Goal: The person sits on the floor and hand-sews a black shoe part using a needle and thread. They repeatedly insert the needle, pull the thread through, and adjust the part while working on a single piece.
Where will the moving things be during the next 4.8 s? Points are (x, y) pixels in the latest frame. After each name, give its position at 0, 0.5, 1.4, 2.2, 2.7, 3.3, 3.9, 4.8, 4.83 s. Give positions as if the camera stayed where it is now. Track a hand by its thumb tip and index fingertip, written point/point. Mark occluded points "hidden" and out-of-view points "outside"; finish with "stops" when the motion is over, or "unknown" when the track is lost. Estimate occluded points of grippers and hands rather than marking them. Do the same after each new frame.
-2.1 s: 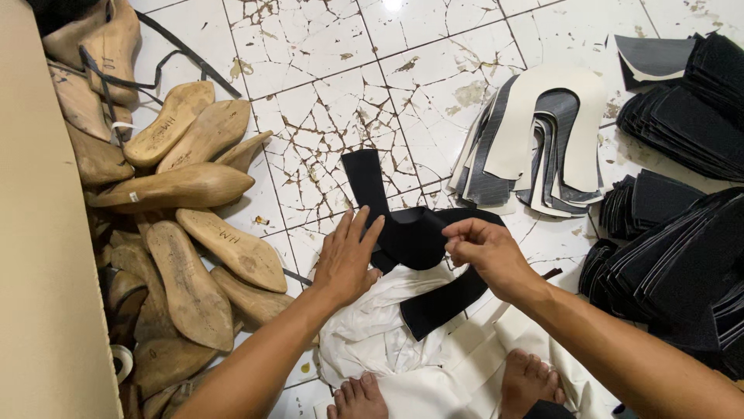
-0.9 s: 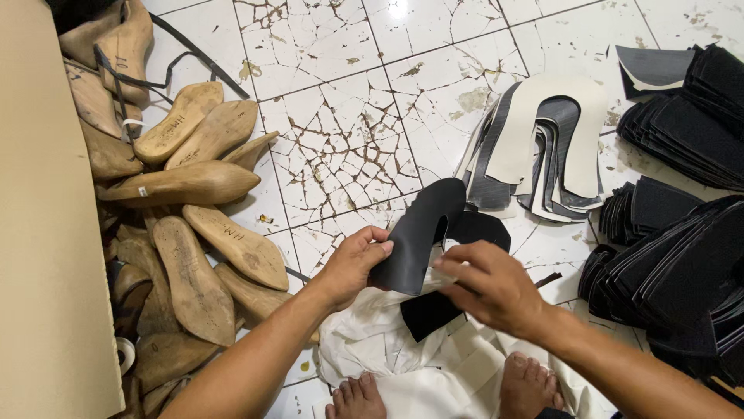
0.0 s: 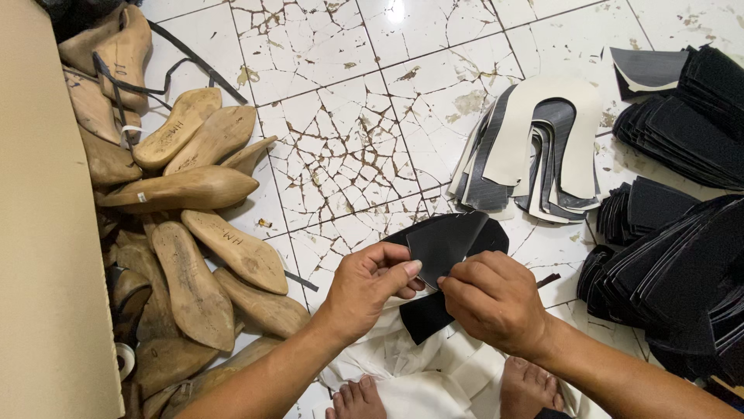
black U-shaped shoe upper piece: (442, 247) (434, 259) (441, 275) (441, 279) (439, 278) (428, 287) (424, 283) stops
left hand: (411, 264)/(414, 259) (404, 280)/(406, 274) (422, 298)/(428, 287) (432, 308)/(431, 302) (433, 303)/(430, 296) (429, 288)/(430, 286) (423, 291)/(434, 295) (427, 302)/(433, 308) (427, 302)/(433, 309)
right hand: (444, 284)/(445, 284) (445, 289)/(438, 263) (453, 302)/(441, 301) (457, 306)/(449, 313) (457, 305)/(444, 308) (449, 296)/(441, 288) (445, 313)/(444, 291) (452, 308)/(446, 296) (452, 308)/(445, 296)

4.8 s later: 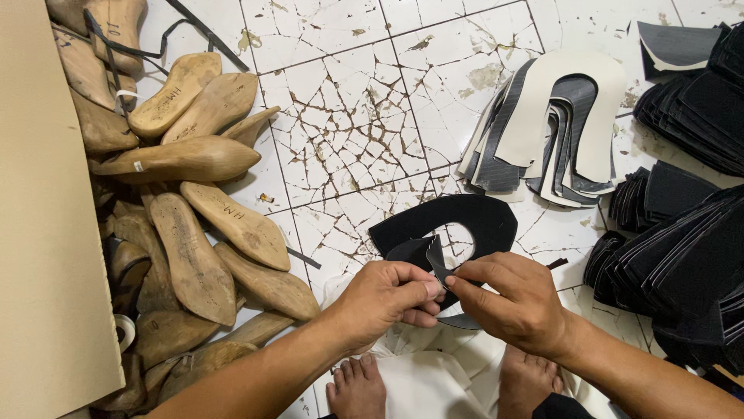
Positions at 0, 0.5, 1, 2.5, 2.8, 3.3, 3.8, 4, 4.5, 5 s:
left hand: (433, 284)/(438, 290) (430, 287)/(432, 293) (436, 302)/(435, 304) (430, 319)/(431, 317) (431, 306)/(431, 305) (430, 295)/(433, 292) (431, 295)/(431, 290) (433, 295)/(435, 292) (435, 293)/(438, 289) (438, 292)/(441, 287)
right hand: (459, 291)/(453, 279) (452, 298)/(447, 287) (458, 297)/(450, 307) (447, 312)/(445, 321) (450, 300)/(445, 309) (453, 290)/(442, 295) (450, 286)/(442, 292) stops

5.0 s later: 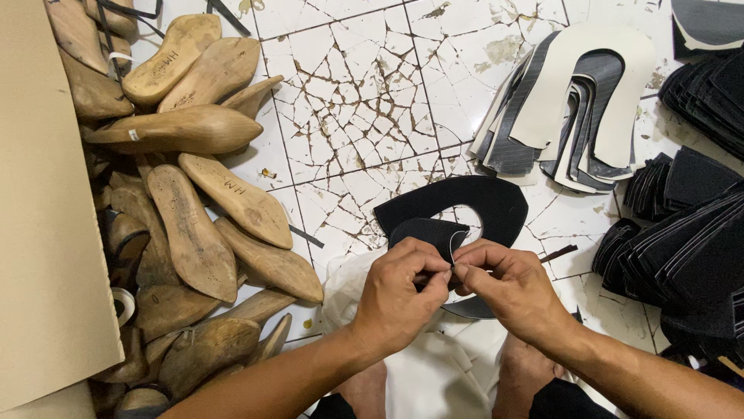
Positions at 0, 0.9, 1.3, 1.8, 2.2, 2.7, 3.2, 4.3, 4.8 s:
left hand: (444, 276)/(447, 271) (441, 288)/(434, 291) (433, 287)/(433, 290) (438, 281)/(438, 283) (443, 290)/(440, 293) (446, 295)/(445, 299) (442, 286)/(441, 288) (445, 291)/(437, 293) (445, 293)/(441, 296)
right hand: (462, 270)/(454, 276) (454, 293)/(453, 295) (455, 289)/(450, 292) (455, 284)/(450, 287) (459, 289)/(454, 293) (465, 297)/(460, 302) stops

